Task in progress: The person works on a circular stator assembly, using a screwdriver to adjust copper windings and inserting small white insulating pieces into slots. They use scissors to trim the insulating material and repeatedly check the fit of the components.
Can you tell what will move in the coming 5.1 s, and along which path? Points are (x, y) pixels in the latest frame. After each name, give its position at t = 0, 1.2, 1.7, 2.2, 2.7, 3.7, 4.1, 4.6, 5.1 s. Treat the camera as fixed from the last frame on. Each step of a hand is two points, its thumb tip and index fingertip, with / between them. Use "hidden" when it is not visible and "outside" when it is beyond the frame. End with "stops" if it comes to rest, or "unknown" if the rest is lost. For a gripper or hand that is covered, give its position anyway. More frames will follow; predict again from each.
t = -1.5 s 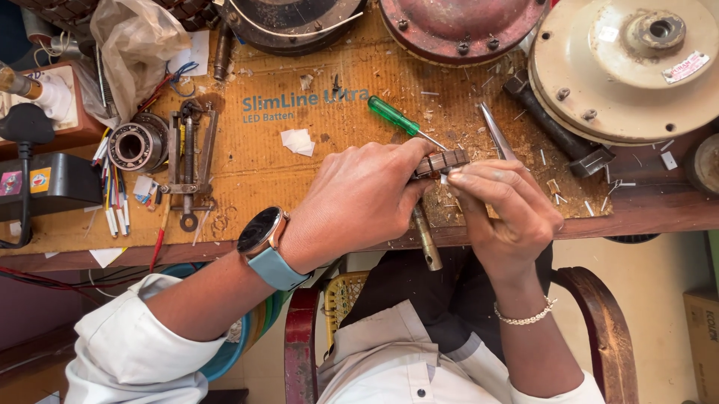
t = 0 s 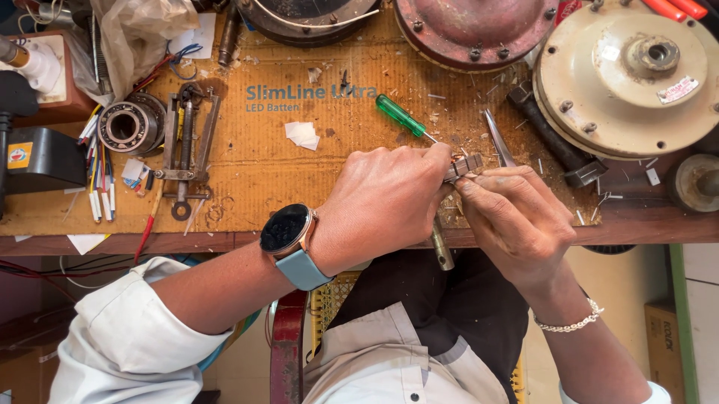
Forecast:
circular stator with copper windings and shaft: (452, 171) (440, 167) (437, 166) (436, 162) (443, 167) (442, 218) (425, 220) (405, 218) (407, 217)
left hand: (431, 190)/(424, 177) (432, 188)/(420, 170) (434, 183)/(420, 164) (428, 186)/(419, 160) (430, 184)/(423, 166) (413, 237)/(451, 198) (425, 245)/(434, 197) (412, 227)/(396, 205) (413, 240)/(396, 198)
right hand: (467, 190)/(468, 182) (468, 191)/(454, 179) (467, 189)/(451, 176) (460, 195)/(447, 172) (473, 200)/(460, 177) (441, 227)/(463, 185) (431, 223)/(442, 188) (415, 229)/(424, 191) (419, 229)/(427, 193)

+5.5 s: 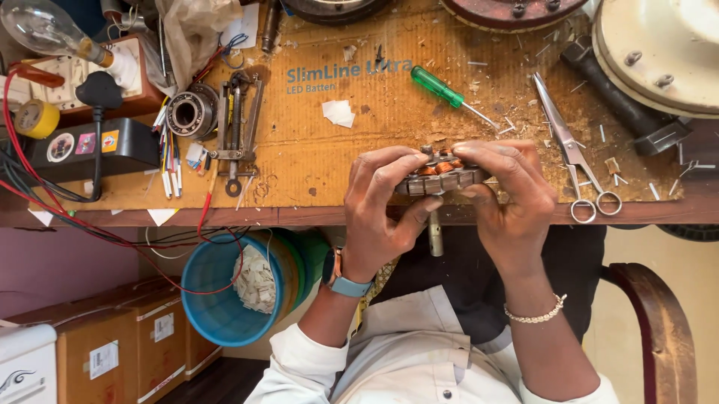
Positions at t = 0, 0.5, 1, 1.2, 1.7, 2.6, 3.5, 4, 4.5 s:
circular stator with copper windings and shaft: (439, 176) (432, 180) (433, 178) (432, 181) (439, 185) (442, 184) (459, 170) (453, 173) (434, 151)
left hand: (445, 195)/(417, 154) (443, 201)/(415, 169) (441, 205)/(416, 173) (440, 208)/(420, 178) (442, 223)/(429, 189) (444, 218)/(443, 183) (457, 196)/(463, 155) (453, 203)/(459, 165) (428, 166)/(417, 124)
right hand: (452, 185)/(464, 146) (445, 208)/(461, 160) (436, 202)/(461, 167) (440, 197)/(465, 171) (450, 199)/(475, 186) (460, 191)/(476, 184) (486, 186)/(516, 174) (478, 181)/(504, 168) (455, 174)/(492, 131)

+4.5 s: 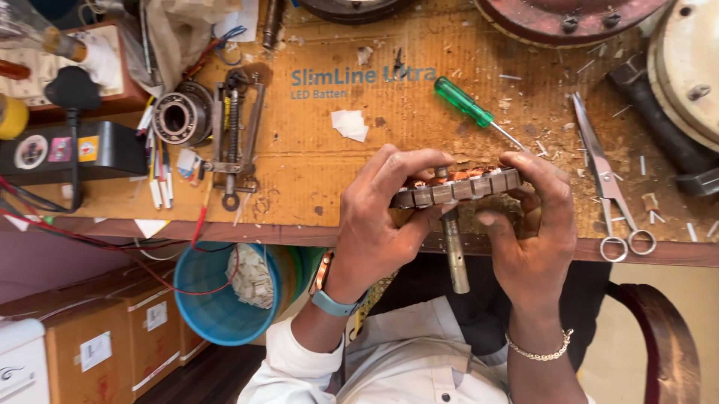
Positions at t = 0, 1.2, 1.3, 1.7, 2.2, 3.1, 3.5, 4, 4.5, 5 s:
circular stator with copper windings and shaft: (455, 186) (433, 177) (423, 175) (429, 204) (443, 208) (454, 208) (452, 205) (449, 204) (448, 206) (450, 199)
green-handled screwdriver: (475, 111) (475, 111) (475, 111) (475, 111) (574, 78) (646, 174) (664, 204) (599, 188) (581, 211) (545, 180)
left hand: (446, 203)/(440, 159) (409, 201)/(388, 122) (411, 206)/(369, 127) (406, 218)/(397, 168) (436, 214)/(417, 163) (456, 222)/(464, 186) (458, 221)/(465, 181) (461, 226)/(476, 184) (470, 229)/(478, 182) (462, 222)/(476, 175)
right hand: (478, 215)/(523, 165) (408, 249)/(415, 221) (413, 244)/(418, 224) (528, 142)/(537, 129) (555, 133)/(581, 78) (600, 232)/(633, 193) (600, 241)/(640, 205) (521, 196)/(620, 171) (509, 190)/(674, 247) (491, 204)/(594, 174)

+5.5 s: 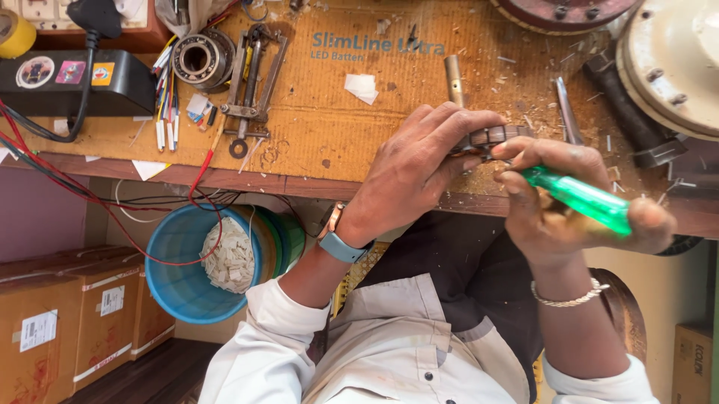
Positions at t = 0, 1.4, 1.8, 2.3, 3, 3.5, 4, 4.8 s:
circular stator with copper windings and shaft: (474, 140) (478, 147) (477, 151) (481, 144) (473, 136) (471, 137) (484, 179) (470, 207)
green-handled screwdriver: (559, 189) (555, 198) (562, 212) (637, 204) (546, 197) (514, 216) (633, 130) (535, 106)
small white insulating piece: hidden hidden hidden hidden hidden hidden (486, 167) (544, 123)
left hand: (471, 164)/(491, 120) (454, 164)/(485, 105) (454, 167)/(478, 128) (471, 159)/(491, 92) (477, 161)/(482, 92) (476, 162)/(483, 102) (468, 197)/(486, 108) (443, 206)/(474, 131)
right hand: (509, 174)/(548, 151) (520, 193)/(601, 191) (525, 205)/(551, 178) (579, 192)/(634, 172) (511, 164)/(534, 165) (485, 174)/(527, 187) (587, 141)/(614, 129) (484, 200)/(484, 188)

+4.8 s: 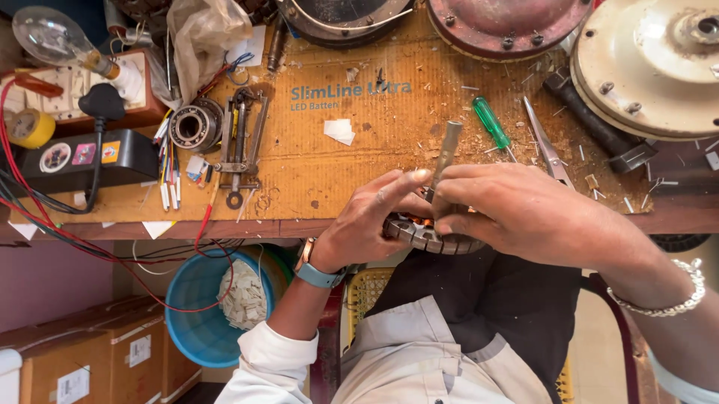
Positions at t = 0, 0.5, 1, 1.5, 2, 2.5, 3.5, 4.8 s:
circular stator with copper windings and shaft: (434, 232) (436, 171) (433, 165) (431, 162) (425, 160) (426, 161) (437, 174) (434, 168)
small white insulating piece: (494, 147) (523, 121) (496, 175) (437, 184) (430, 193) (430, 196) (446, 179) (447, 180)
left hand: (415, 232)/(422, 166) (432, 189)/(431, 134) (427, 172)/(424, 131) (421, 180)/(432, 141) (412, 172)/(418, 134) (408, 170)/(416, 140) (414, 190)/(436, 157) (423, 179)/(437, 152)
right hand: (445, 225)/(445, 213) (530, 130)/(532, 112) (507, 164)/(511, 163) (439, 177)/(454, 177) (433, 183)/(451, 184) (434, 186)/(450, 187) (463, 178)/(460, 171) (460, 175)/(463, 176)

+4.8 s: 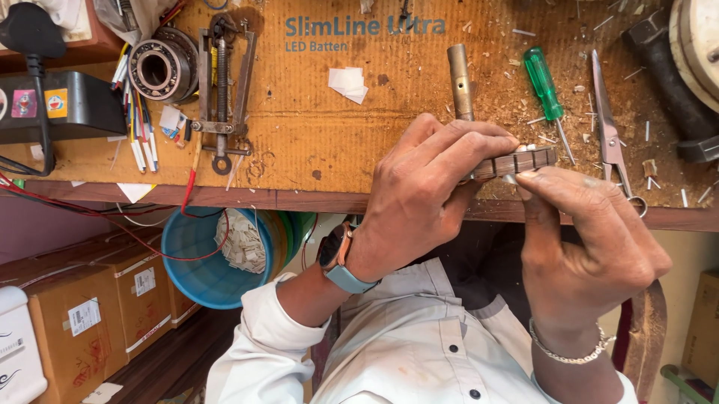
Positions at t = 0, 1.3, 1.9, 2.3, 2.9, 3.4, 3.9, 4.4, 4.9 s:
circular stator with copper windings and shaft: (494, 165) (491, 174) (481, 175) (480, 192) (479, 212) (484, 213) (484, 209) (482, 200) (484, 200)
small white insulating piece: (509, 178) (496, 190) (484, 191) (480, 205) hidden hidden hidden hidden hidden
left hand: (475, 174)/(505, 146) (465, 195)/(507, 148) (465, 196)/(498, 150) (458, 207)/(495, 170) (485, 238)/(459, 185) (490, 247)/(466, 202) (488, 241)/(467, 201) (480, 237)/(465, 205) (485, 220)/(461, 187)
right hand: (527, 173)/(534, 179) (512, 191)/(512, 190) (521, 194)/(500, 186) (489, 212)/(516, 194) (480, 225)/(513, 183) (484, 251)/(513, 205) (480, 241)/(512, 204) (488, 230)/(506, 202) (491, 212)/(536, 169)

